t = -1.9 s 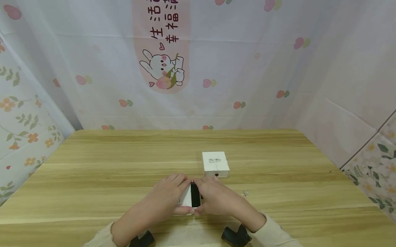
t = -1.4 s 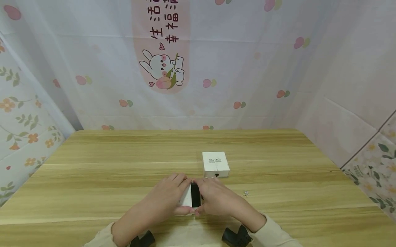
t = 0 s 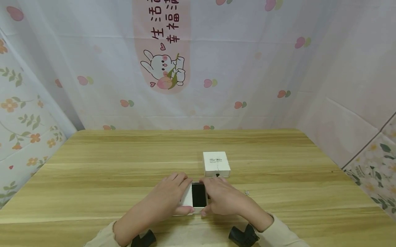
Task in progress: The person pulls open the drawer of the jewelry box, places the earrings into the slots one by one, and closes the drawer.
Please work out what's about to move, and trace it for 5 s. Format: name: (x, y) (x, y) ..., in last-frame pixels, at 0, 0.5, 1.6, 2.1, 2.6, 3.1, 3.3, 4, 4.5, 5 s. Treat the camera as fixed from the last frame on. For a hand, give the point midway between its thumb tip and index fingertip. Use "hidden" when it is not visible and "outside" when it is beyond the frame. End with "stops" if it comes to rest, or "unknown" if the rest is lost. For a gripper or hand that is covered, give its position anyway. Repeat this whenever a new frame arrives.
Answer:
white jewelry box drawer with black insert: (199, 197) (201, 197) (206, 197) (209, 197) stops
left hand: (195, 195) (195, 196) (195, 196) (195, 196) (195, 195) (196, 194) (197, 194) (203, 194) stops
right hand: (202, 198) (206, 198) (215, 197) (218, 198) stops

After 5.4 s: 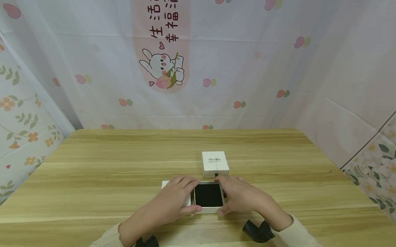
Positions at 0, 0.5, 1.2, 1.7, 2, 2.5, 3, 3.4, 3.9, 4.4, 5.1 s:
small silver stud earring: hidden hidden (246, 192) (245, 192) (245, 191) (244, 191) (243, 189) (243, 187) (229, 183) (211, 191) (205, 194)
right hand: (217, 199) (228, 186) (252, 191) (251, 195) (251, 195) (250, 194) (248, 191) (248, 189) (234, 185) (216, 191) (211, 194)

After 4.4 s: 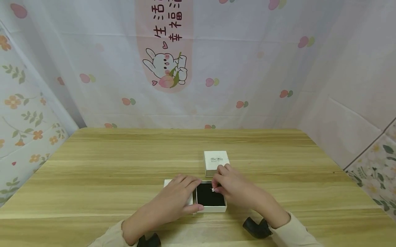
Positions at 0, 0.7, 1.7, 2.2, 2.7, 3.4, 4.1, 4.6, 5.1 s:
small silver stud earring: (213, 190) (207, 193) (205, 191) (205, 191) (205, 190) hidden hidden (204, 191) (204, 191)
right hand: (219, 191) (213, 193) (211, 190) (208, 192) (208, 191) (207, 190) (211, 191) (211, 187) (221, 181)

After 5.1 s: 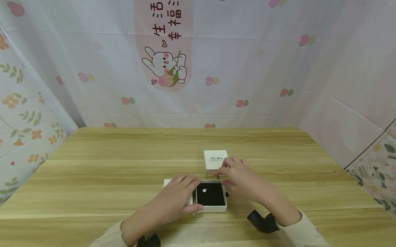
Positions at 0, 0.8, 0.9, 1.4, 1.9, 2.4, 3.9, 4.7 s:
small silver stud earring: hidden (245, 194) (245, 194) (245, 193) (244, 194) (244, 193) (220, 192) (216, 191)
right hand: (221, 181) (250, 189) (251, 190) (250, 194) (249, 195) (248, 195) (224, 192) (219, 189)

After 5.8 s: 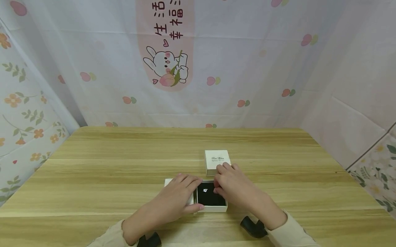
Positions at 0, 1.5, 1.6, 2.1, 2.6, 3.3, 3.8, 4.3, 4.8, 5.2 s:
left hand: (205, 194) (205, 194) (205, 194) (205, 194) (205, 194) (205, 194) (201, 192) (186, 193) stops
right hand: (218, 192) (218, 193) (218, 193) (223, 182) (220, 184) (219, 197) (219, 197) (217, 195) (216, 195) (214, 195)

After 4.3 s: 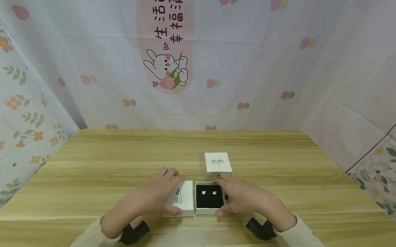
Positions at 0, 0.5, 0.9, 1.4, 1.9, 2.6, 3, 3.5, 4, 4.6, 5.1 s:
white jewelry box drawer with black insert: (210, 198) (208, 198) (207, 198) (206, 198) (205, 198) (204, 198) (204, 198) (203, 199) (202, 199) stops
right hand: (217, 198) (216, 197) (214, 197) (214, 197) (212, 197) (208, 197) (207, 198) (207, 198) (204, 198) (200, 198) (198, 197)

